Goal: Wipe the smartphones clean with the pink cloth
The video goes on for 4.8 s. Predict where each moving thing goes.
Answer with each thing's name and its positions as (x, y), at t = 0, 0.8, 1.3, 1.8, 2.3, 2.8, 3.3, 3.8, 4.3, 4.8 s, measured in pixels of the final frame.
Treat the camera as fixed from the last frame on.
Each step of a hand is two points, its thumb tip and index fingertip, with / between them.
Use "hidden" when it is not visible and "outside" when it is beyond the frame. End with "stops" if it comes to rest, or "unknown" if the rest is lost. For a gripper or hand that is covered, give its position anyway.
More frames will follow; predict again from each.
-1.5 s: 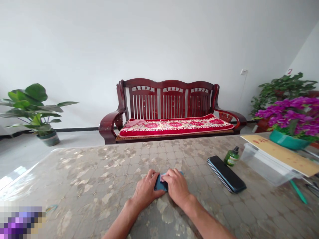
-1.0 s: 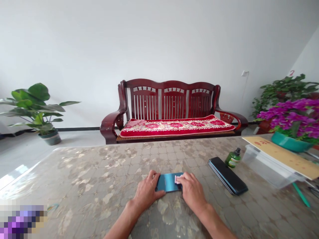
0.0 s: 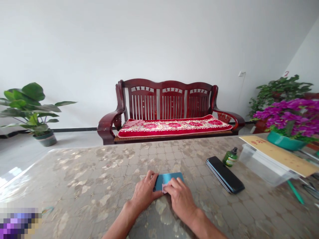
blue-backed smartphone: (168, 181) (167, 183) (167, 182) (167, 182) (168, 183) (169, 185) (174, 186) (180, 197) (200, 192) (219, 167)
pink cloth: (165, 189) (175, 174) (171, 181) (170, 181) (178, 171) (180, 169) stops
left hand: (161, 190)/(159, 177) (159, 191)/(159, 176) (159, 191)/(159, 177) (159, 192)/(159, 177) (160, 195)/(158, 179) (160, 194)/(157, 184) (160, 189)/(161, 190) (171, 197)/(171, 201) (177, 195)/(185, 186) (198, 193)/(200, 185)
right hand: (169, 188)/(164, 192) (178, 177)/(172, 179) (174, 181)/(169, 183) (173, 180)/(168, 183) (181, 171)/(176, 172) (184, 170)/(180, 169) (188, 170)/(182, 169) (186, 223)/(177, 186) (207, 211)/(200, 180) (222, 172)/(221, 158)

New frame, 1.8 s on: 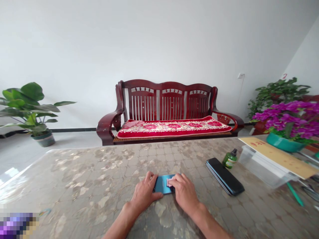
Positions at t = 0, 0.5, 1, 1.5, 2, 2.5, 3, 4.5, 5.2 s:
blue-backed smartphone: (166, 184) (167, 184) (168, 187) (175, 188) (182, 200) (202, 196) (221, 169) (206, 195) (130, 205)
pink cloth: (169, 183) (177, 172) (180, 170) stops
stack of dark smartphones: (225, 177) (225, 177) (225, 177) (225, 177) (225, 177) (225, 177) (225, 177) (206, 200) (130, 214)
left hand: (158, 194)/(158, 179) (159, 197)/(157, 180) (159, 195)/(157, 185) (159, 191)/(160, 191) (170, 199)/(171, 202) (177, 197)/(185, 188) (198, 195)/(200, 186) (208, 202)/(205, 193) (130, 202)/(134, 195)
right hand: (172, 181)/(167, 184) (180, 172)/(176, 173) (183, 171)/(179, 170) (188, 172)/(182, 170) (185, 226)/(176, 188) (206, 213)/(199, 182) (222, 174)/(221, 159) (206, 194)/(206, 194) (132, 208)/(135, 200)

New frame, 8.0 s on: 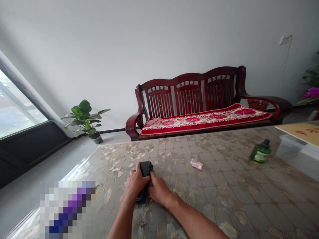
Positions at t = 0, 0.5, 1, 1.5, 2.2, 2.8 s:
pink cloth: (197, 165) (198, 168) (198, 171) (202, 172) (200, 168) (198, 169)
left hand: (148, 175)/(138, 163) (163, 173)/(158, 162) (197, 168)/(200, 166) (203, 171)/(205, 171) (195, 165)/(201, 168) (201, 170)/(201, 167)
right hand: (150, 188)/(146, 178) (185, 167)/(181, 158) (199, 167)/(196, 166) (204, 168)/(201, 164) (202, 175)/(197, 168) (202, 172)/(198, 171)

